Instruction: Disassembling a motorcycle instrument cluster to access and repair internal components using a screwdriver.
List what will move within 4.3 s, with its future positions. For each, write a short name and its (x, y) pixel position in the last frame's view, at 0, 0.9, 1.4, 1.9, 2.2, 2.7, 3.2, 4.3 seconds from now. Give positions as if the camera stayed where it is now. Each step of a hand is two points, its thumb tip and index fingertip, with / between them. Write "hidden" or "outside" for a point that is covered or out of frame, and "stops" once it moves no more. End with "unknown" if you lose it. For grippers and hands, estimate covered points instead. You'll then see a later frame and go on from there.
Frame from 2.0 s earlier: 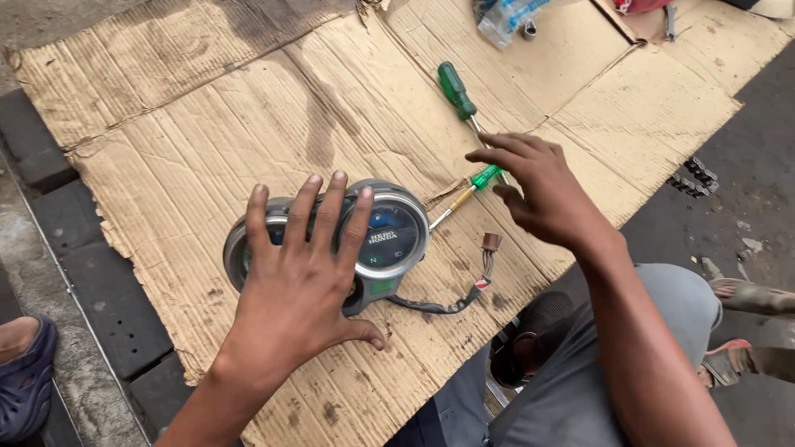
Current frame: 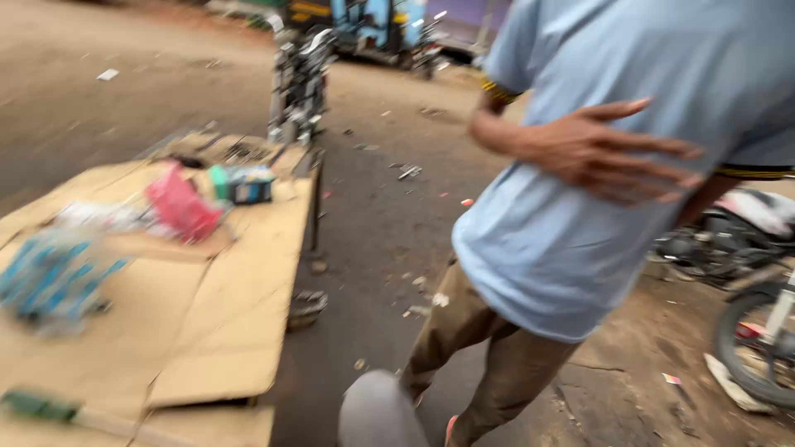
left hand: (42, 393)/(73, 360) outside/(61, 438) outside/(61, 442) outside outside (48, 437)/(76, 434) outside/(83, 441) outside/(87, 435)
right hand: (245, 417)/(248, 400) outside outside outside outside (148, 428)/outside (144, 427)/outside (146, 437)/outside

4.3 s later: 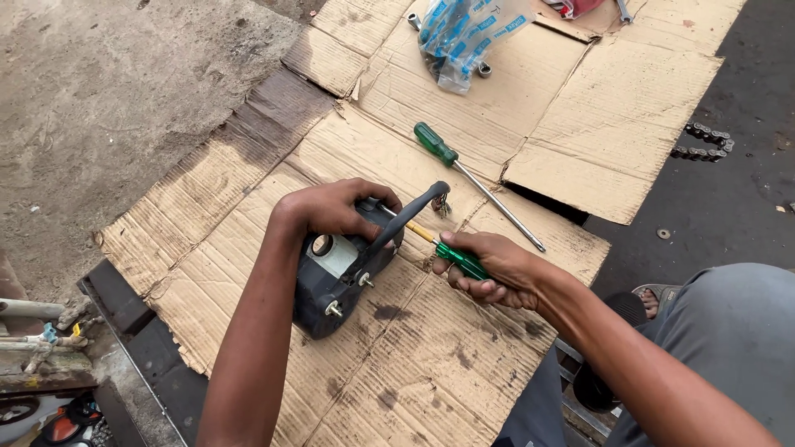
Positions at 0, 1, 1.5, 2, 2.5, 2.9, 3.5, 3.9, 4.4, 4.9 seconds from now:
motorcycle instrument cluster: (345, 266) (330, 264) (334, 276) (333, 275) (321, 265) (326, 267) (325, 268) (325, 266) (325, 267) (323, 274)
green screwdriver with yellow-sleeved shaft: (439, 246) (431, 248) (435, 254) (440, 251) (445, 281) (443, 278) (445, 277) (442, 273) stops
left hand: (380, 246)/(398, 212) (370, 244)/(377, 212) (371, 208)/(383, 210) (368, 217)/(368, 214) (361, 205)/(364, 196) (363, 207)/(370, 194) (364, 208)/(369, 204) (366, 207)/(368, 202) (364, 207)/(365, 203) (386, 250)/(343, 166)
right hand: (442, 239)/(446, 271) (440, 238)/(436, 276) (444, 240)/(441, 272) (446, 252)/(447, 264) (450, 294)/(457, 282) (447, 292)/(454, 279) (447, 295)/(456, 272) (448, 266)/(443, 277) (449, 268)/(446, 284) (447, 280)/(442, 273)

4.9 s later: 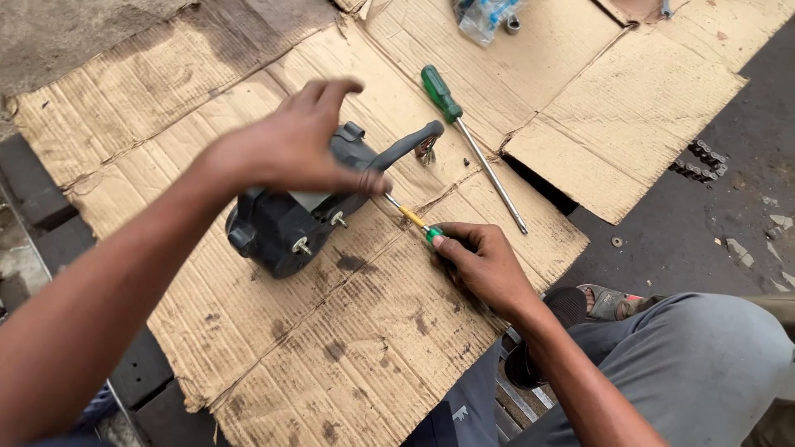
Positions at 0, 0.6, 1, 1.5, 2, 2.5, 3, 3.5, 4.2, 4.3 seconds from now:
motorcycle instrument cluster: (304, 209) (305, 222) (308, 228) (294, 213) (280, 217) (273, 213) (286, 213) (282, 204) (282, 217) (281, 214)
green screwdriver with yellow-sleeved shaft: (429, 231) (433, 206) (433, 230) (391, 188) (335, 135) (345, 111) (320, 109) (364, 92) hidden hidden
left hand: (380, 196)/(349, 92) (327, 207)/(310, 153) (328, 223)/(324, 158) (306, 190)/(312, 161) (299, 138)/(257, 59) (361, 148)/(346, 134) (338, 156)/(341, 141) (339, 165)/(340, 149) (347, 175)/(314, 172) (343, 171)/(309, 160)
right hand: (434, 242)/(428, 235) (426, 215)/(431, 204) (429, 245)/(430, 229) (400, 180)/(452, 191) (303, 127)/(352, 112) (280, 66)/(367, 63) (286, 110)/(310, 64) (351, 50)/outside (468, 163)/(465, 156) (472, 166)/(469, 161)

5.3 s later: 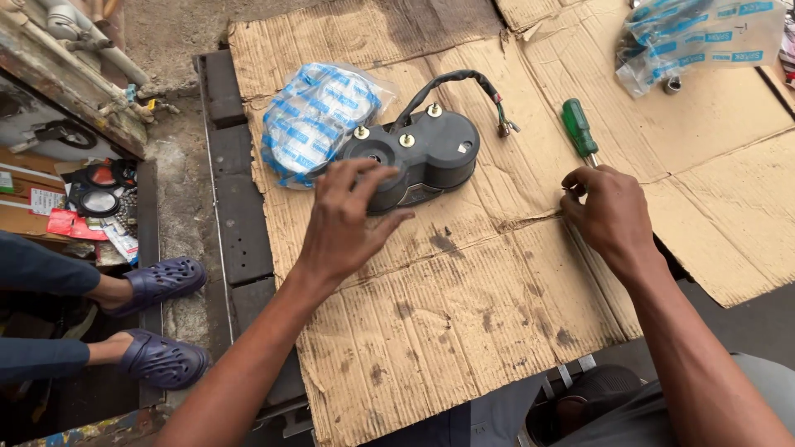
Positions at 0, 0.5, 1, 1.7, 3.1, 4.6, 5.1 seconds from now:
motorcycle instrument cluster: (407, 161) (419, 160) (408, 178) (404, 185) (401, 207) (396, 215) (395, 215)
green screwdriver with yellow-sleeved shaft: hidden (478, 205) (404, 135) (389, 99) hidden hidden hidden
left hand: (411, 223)/(394, 174) (404, 213)/(390, 184) (400, 184)/(404, 166) (405, 193)/(408, 179) (416, 205)/(413, 199) (390, 215)/(398, 201) (389, 214)/(399, 202)
right hand: (565, 199)/(564, 185) (477, 159)/(478, 135) (409, 87)/(406, 83) (365, 94)/(355, 21) (412, 165)/(420, 168) (394, 173)/(390, 153) (377, 182)/(353, 162)

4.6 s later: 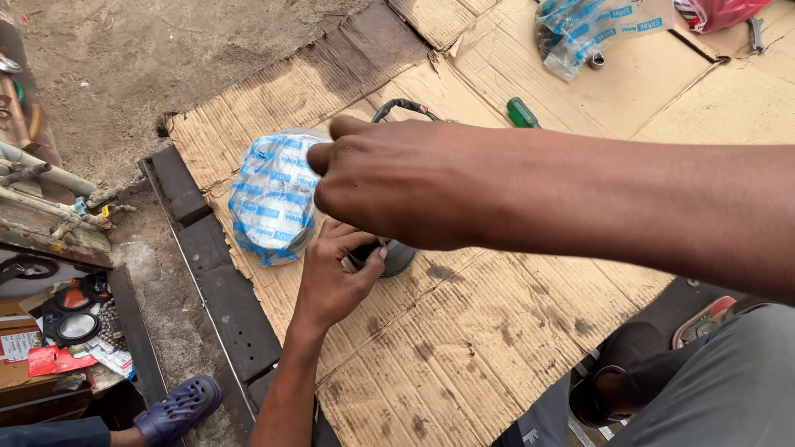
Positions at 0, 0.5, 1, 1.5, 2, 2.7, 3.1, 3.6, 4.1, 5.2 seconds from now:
motorcycle instrument cluster: (388, 252) (387, 252) (394, 224) (405, 192) (387, 186) (537, 237) (550, 252) (544, 247) (528, 212) (548, 218)
green screwdriver with yellow-sleeved shaft: hidden hidden (405, 200) (612, 220) (621, 245) (602, 262) (678, 182) (566, 157) hidden (530, 242)
left hand: (381, 254)/(385, 237) (379, 252)/(386, 236) (390, 245)/(388, 230) (446, 264)/(445, 249) (389, 234)/(342, 178) (559, 297)/(490, 228) (498, 303)/(474, 252) (509, 263)/(496, 232) (511, 301)/(510, 242) (499, 315)/(495, 279)
right hand: (380, 224)/(369, 205) (364, 236)/(334, 224) (429, 196)/(392, 176) (650, 174)/(626, 171) (624, 192)/(597, 198) (578, 212)/(581, 229) (708, 136)/(697, 134) (595, 144)/(590, 152) unknown

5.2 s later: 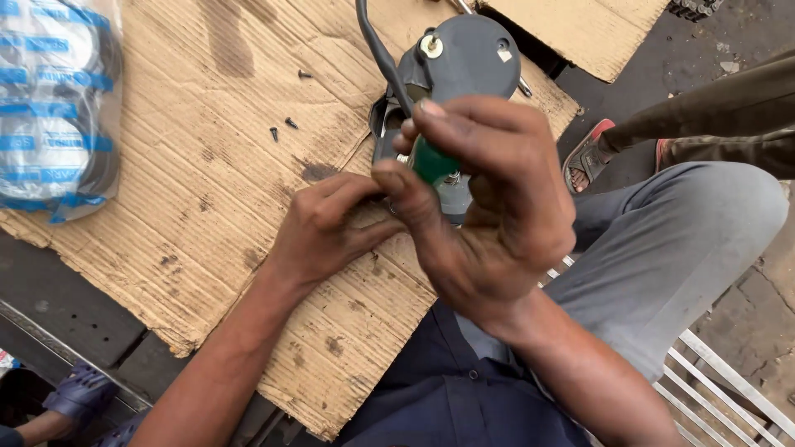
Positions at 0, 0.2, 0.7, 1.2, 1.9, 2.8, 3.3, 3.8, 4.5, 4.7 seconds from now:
motorcycle instrument cluster: (450, 106) (467, 66) (475, 107) (524, 75) (464, 123) (464, 123) (438, 141) (455, 140) (385, 71) (379, 77)
green screwdriver with yellow-sleeved shaft: (429, 164) (429, 168) hidden hidden hidden (352, 167) (287, 118) (272, 175) (246, 118) (259, 118)
left hand: (402, 230)/(391, 188) (447, 238)/(373, 140) (418, 263)/(412, 215) (427, 211)/(416, 140) (354, 185)/(354, 187) (361, 173)/(375, 131) (322, 120)/(282, 81) (349, 200)/(272, 150) (284, 147)/(257, 102) (297, 149)/(265, 106)
right hand: (401, 180)/(446, 124) (403, 179)/(420, 142) (448, 102)/(405, 141) (413, 173)/(450, 141) (411, 217)/(329, 164) (402, 187)/(301, 135) (469, 181)/(461, 37) (530, 140)/outside (439, 88)/outside (428, 90)/outside

